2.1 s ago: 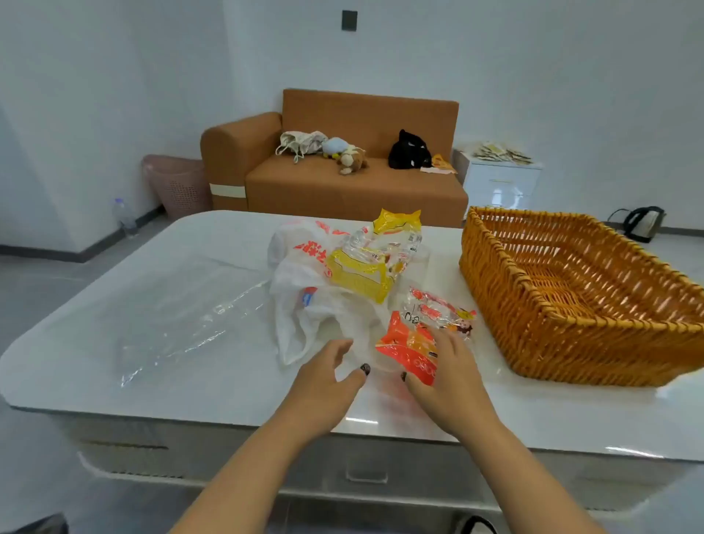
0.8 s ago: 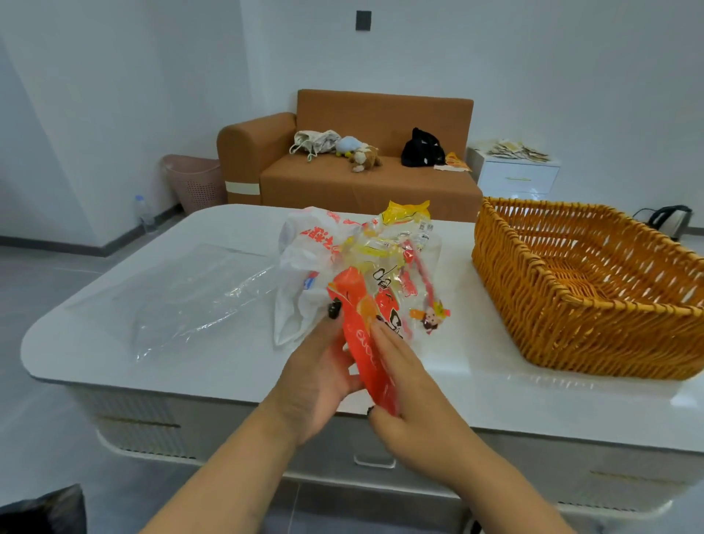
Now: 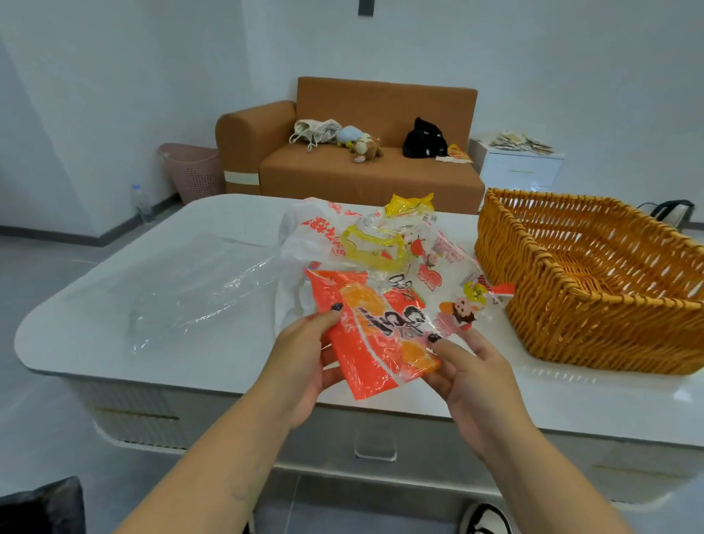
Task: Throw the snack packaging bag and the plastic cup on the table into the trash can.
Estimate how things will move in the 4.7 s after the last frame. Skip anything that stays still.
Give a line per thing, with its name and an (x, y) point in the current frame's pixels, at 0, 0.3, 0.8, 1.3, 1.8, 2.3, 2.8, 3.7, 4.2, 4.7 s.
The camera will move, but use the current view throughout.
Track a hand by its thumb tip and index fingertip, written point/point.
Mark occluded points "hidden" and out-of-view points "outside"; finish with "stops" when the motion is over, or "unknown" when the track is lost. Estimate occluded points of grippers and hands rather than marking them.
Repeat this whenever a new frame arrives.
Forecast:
red and clear snack bag: (391, 319) (368, 329) (362, 329) (395, 353) (401, 349) (402, 381) (379, 374) (319, 339) (284, 331) (293, 344)
left hand: (343, 314)/(357, 308) (337, 299)/(360, 308) (348, 328)/(352, 312) (382, 341)/(380, 327) (375, 343)/(386, 313) (344, 343)/(380, 354) (366, 353)/(353, 317) (307, 327)/(287, 296) (273, 320)/(246, 304) (284, 329)/(256, 280)
right hand: (427, 340)/(436, 313) (429, 345)/(410, 304) (413, 338)/(412, 310) (427, 354)/(419, 346) (434, 353)/(415, 341) (432, 371)/(423, 348) (442, 323)/(411, 328) (368, 368)/(371, 364) (418, 286)/(428, 296) (421, 230)/(433, 246)

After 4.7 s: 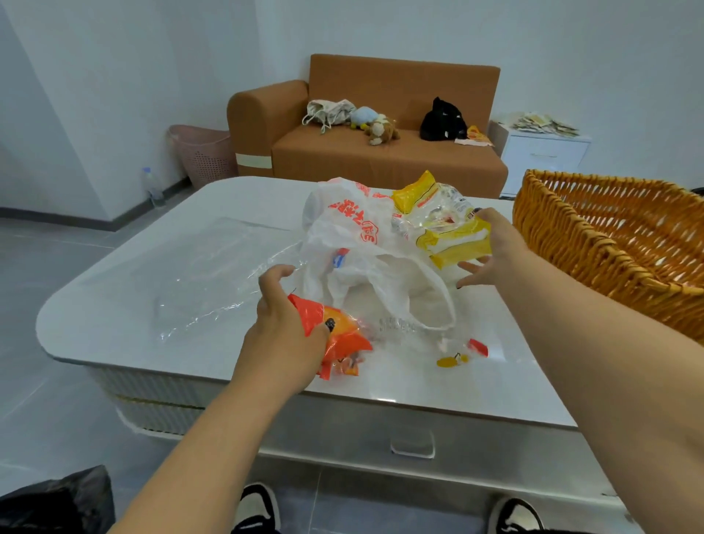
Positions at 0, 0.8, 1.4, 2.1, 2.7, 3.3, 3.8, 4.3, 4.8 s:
red and clear snack bag: (336, 336) (378, 368) (415, 363) hidden hidden hidden hidden hidden (379, 344)
yellow and clear snack bag: (440, 220) (438, 290) (434, 334) (445, 333) (460, 312) (405, 357) (405, 311) (447, 309) (471, 359)
left hand: (325, 320)/(295, 266) (337, 272)/(385, 337) (392, 333)/(394, 323) (396, 326)/(388, 338) (389, 279)/(371, 334) (373, 264)/(398, 296) (375, 296)/(379, 294) (403, 313)/(403, 297) (411, 296)/(409, 313)
right hand: (465, 214)/(474, 231) (482, 357)/(474, 335) (524, 333)/(512, 324) (496, 326)/(483, 312) (489, 337)/(485, 336) (478, 390)/(412, 326) (480, 324)/(470, 306) (481, 327)/(476, 304) (496, 356)/(481, 323)

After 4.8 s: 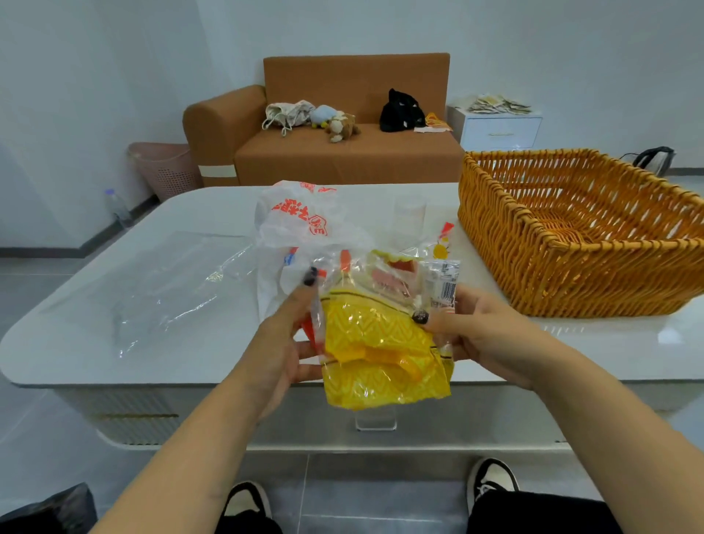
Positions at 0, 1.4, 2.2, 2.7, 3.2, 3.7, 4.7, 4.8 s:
red and clear snack bag: (309, 328) (320, 363) (304, 293) (328, 350) (314, 348) (236, 309) outside outside
yellow and clear snack bag: (385, 330) (393, 340) (376, 312) (343, 317) (341, 310) (265, 376) outside outside
left hand: (324, 281)/(342, 298) (283, 270)/(347, 316) (344, 317)/(331, 305) (317, 280)/(342, 290) (328, 315)/(323, 284) (295, 356)/(263, 302) outside outside
right hand: (415, 326)/(401, 298) (436, 342)/(425, 314) (389, 314)/(414, 274) (368, 327)/(351, 298) (386, 307)/(390, 278) (332, 338)/(326, 309) outside outside

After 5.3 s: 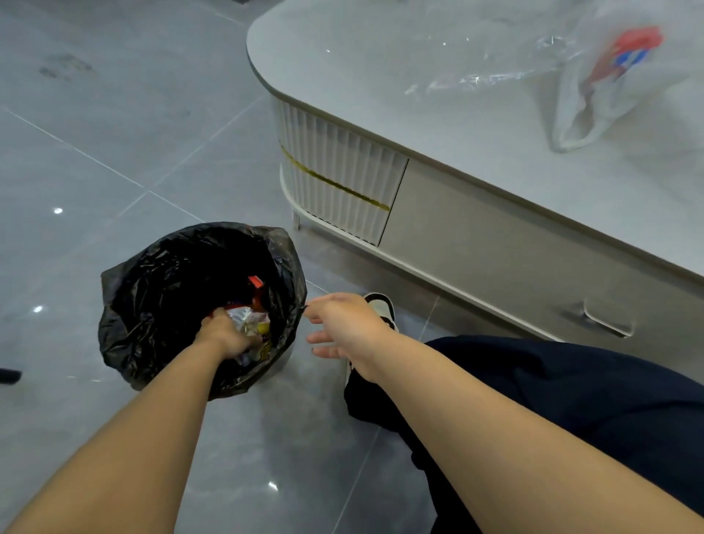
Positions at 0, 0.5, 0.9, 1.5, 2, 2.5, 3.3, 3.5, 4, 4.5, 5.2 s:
yellow and clear snack bag: (251, 328) (245, 346) (288, 380) hidden hidden hidden hidden hidden hidden hidden hidden
white plastic bag with red print: (627, 61) (627, 61) (627, 61) (627, 61) (701, 78) (693, 230) (683, 246) (686, 256) outside outside outside
left hand: (262, 338)/(217, 311) (255, 298)/(228, 280) (454, 229)/(454, 207) outside outside outside outside outside outside outside outside
right hand: (307, 311)/(305, 311) (350, 293)/(345, 288) (588, 186)/(563, 172) outside outside outside outside outside outside outside outside

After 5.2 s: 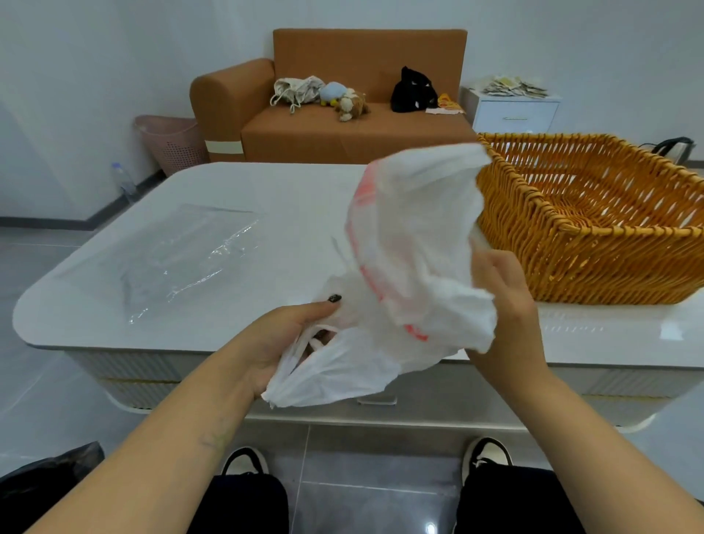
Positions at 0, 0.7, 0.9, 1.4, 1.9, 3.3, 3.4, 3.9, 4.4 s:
white plastic bag with red print: (401, 281) (334, 305) (335, 297) (355, 318) (383, 301) (362, 282) (354, 289) (357, 302) (321, 324)
left hand: (351, 311)/(359, 326) (333, 283)/(329, 286) (312, 276)/(317, 274) (345, 300)/(341, 300) (361, 305)/(374, 301) (338, 281)/(358, 285) (339, 272)/(361, 281) (362, 311)/(347, 291) (316, 335)/(320, 299)
right hand: (446, 291)/(457, 245) (411, 369)/(354, 310) (409, 348)/(371, 286) (396, 327)/(394, 326) (411, 296)/(426, 266) (385, 304)/(411, 263) (376, 315)/(394, 271) (398, 279)/(402, 247) (345, 319)/(342, 299)

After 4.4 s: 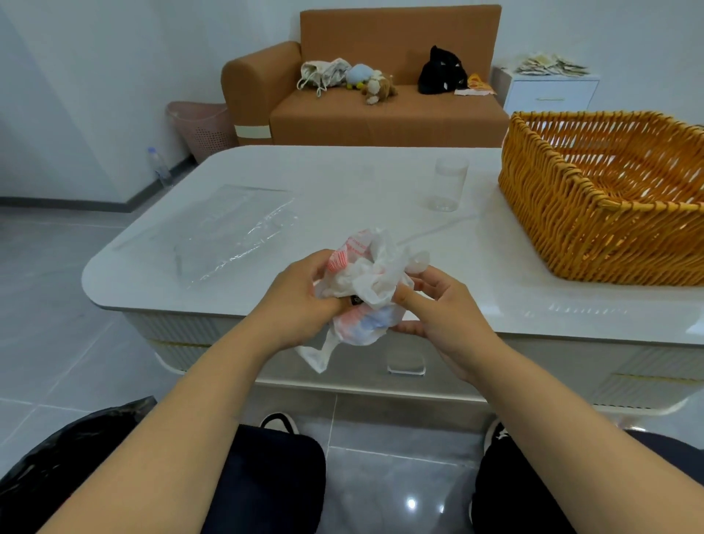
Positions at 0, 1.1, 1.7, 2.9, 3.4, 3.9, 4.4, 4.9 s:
white plastic bag with red print: (366, 286) (126, 473) (144, 499) hidden hidden hidden hidden (111, 506)
clear plastic cup: (448, 184) (448, 184) (448, 184) (448, 184) (449, 182) (386, 256) (280, 305) (99, 409)
left hand: (361, 297)/(364, 266) (116, 501)/(87, 493) (131, 501)/(121, 479) (450, 211)/(429, 172) (469, 188)/(451, 157) (370, 221)/(359, 227) (245, 302)/(241, 294) (81, 409)/(44, 401)
right hand: (387, 284)/(382, 267) (189, 477)/(204, 450) (202, 455)/(207, 438) (479, 248)/(496, 236) (481, 239)/(492, 228) (388, 277)/(400, 234) (279, 343)/(287, 287) (158, 431)/(177, 385)

